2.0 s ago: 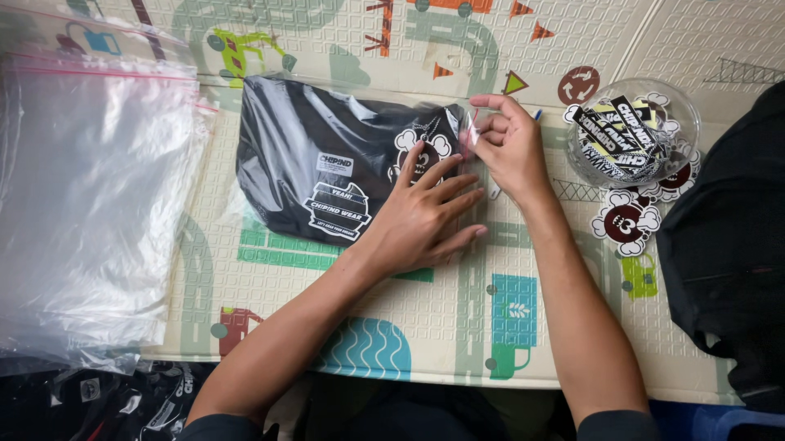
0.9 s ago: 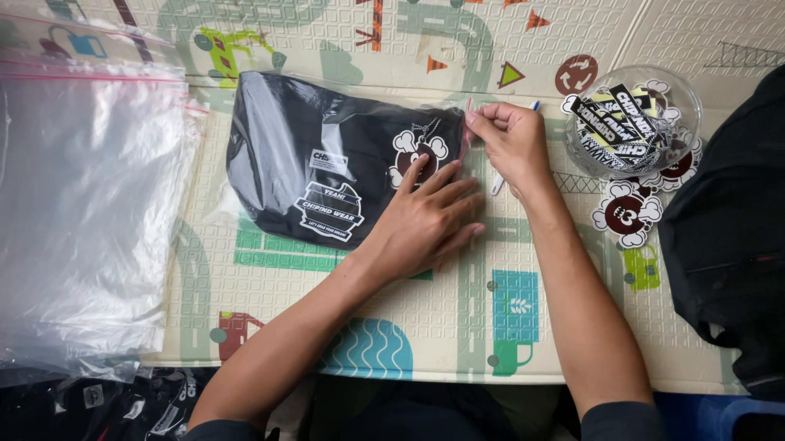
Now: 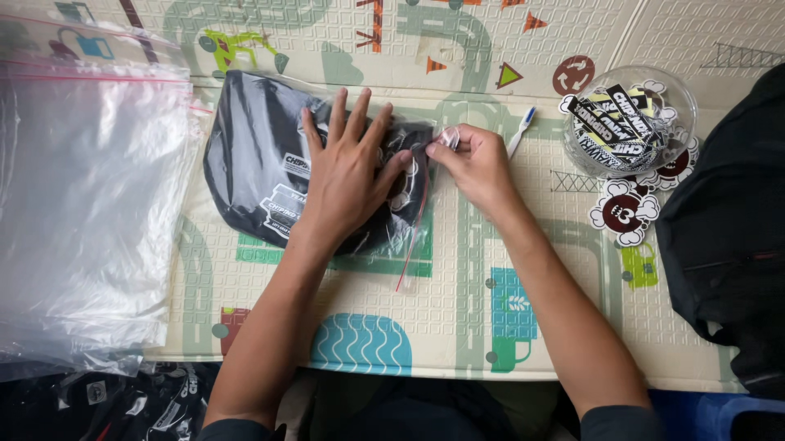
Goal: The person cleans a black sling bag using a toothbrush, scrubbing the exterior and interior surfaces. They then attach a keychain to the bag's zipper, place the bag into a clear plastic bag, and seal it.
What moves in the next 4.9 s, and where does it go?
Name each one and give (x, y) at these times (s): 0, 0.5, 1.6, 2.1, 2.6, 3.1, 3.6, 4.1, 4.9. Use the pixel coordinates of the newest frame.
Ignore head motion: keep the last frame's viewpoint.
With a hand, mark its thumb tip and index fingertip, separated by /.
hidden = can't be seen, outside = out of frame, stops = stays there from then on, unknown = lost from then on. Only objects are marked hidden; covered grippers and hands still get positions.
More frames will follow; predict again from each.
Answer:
left hand: (409, 151)/(387, 107) (425, 186)/(431, 131) (426, 191)/(433, 140) (425, 186)/(431, 137) (421, 184)/(428, 135) stops
right hand: (425, 146)/(429, 145) (445, 131)/(441, 134) (452, 132)/(450, 143) (451, 139)/(452, 149) (451, 149)/(455, 161) (448, 160)/(454, 170) (456, 148)/(456, 157) stops

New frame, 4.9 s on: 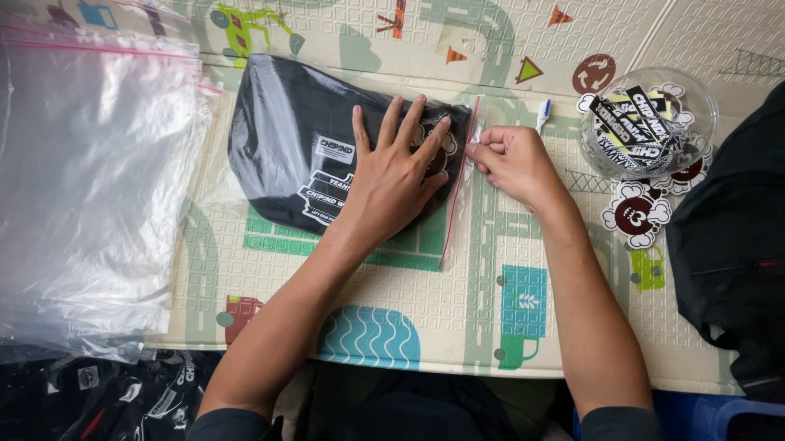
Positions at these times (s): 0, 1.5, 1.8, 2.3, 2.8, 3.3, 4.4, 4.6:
left hand: (439, 180)/(447, 123) (439, 175)/(440, 118) (437, 176)/(439, 119) (437, 176)/(439, 118) (438, 171)/(435, 114) (436, 164)/(428, 108) stops
right hand: (471, 148)/(471, 156) (469, 156)/(474, 163) (469, 154)/(471, 161) (468, 158)/(472, 165) (468, 158)/(474, 165) (466, 158)/(474, 171) (470, 152)/(477, 169) (471, 164)/(483, 182)

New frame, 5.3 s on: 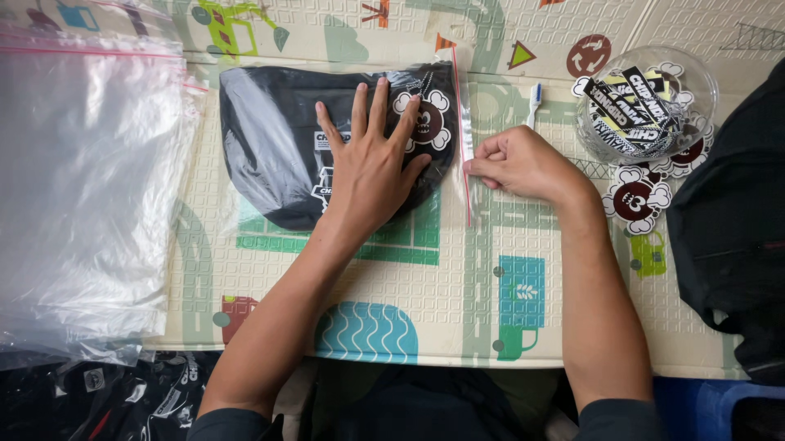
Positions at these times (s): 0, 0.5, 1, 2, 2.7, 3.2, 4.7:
black sling bag in clear zip bag: (339, 143) (338, 143) (342, 144) (368, 145) (362, 155) (359, 151) (368, 153)
left hand: (427, 157)/(417, 100) (428, 157)/(418, 100) (431, 157)/(420, 101) (411, 155)/(390, 91) (360, 163)/(339, 89) (363, 169)/(348, 107) (486, 257)/(485, 230)
right hand: (463, 167)/(480, 186) (462, 180)/(482, 193) (468, 194)/(488, 202) (372, 134)/(387, 84) (368, 171)/(358, 86) (356, 165)/(353, 112) (481, 203)/(480, 151)

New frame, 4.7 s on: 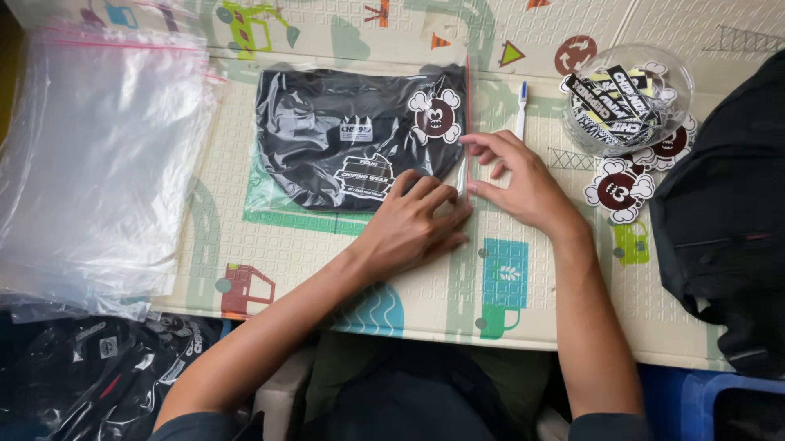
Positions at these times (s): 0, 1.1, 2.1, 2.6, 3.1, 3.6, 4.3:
black sling bag in clear zip bag: (359, 136) (358, 135) (361, 137) (375, 136) (366, 138) (366, 137) (373, 135)
left hand: (467, 236)/(467, 211) (463, 235)/(457, 222) (364, 113)/(357, 78) (363, 111)/(322, 71) (346, 166)/(334, 108) (331, 160)/(308, 115) (404, 136)/(399, 91)
right hand: (465, 187)/(465, 138) (475, 134)/(472, 116) (394, 135)/(408, 104) (426, 91)/(449, 53) (364, 145)/(382, 94) (389, 132)/(394, 82) (424, 115)/(432, 71)

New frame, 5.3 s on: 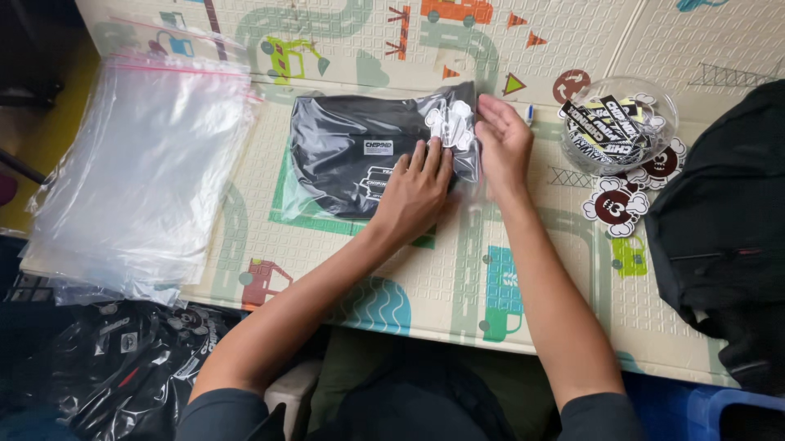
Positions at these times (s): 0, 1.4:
black sling bag in clear zip bag: (381, 153) (409, 148)
left hand: (460, 193)/(450, 149) (379, 162)/(349, 109)
right hand: (479, 126)/(482, 96) (441, 132)/(468, 93)

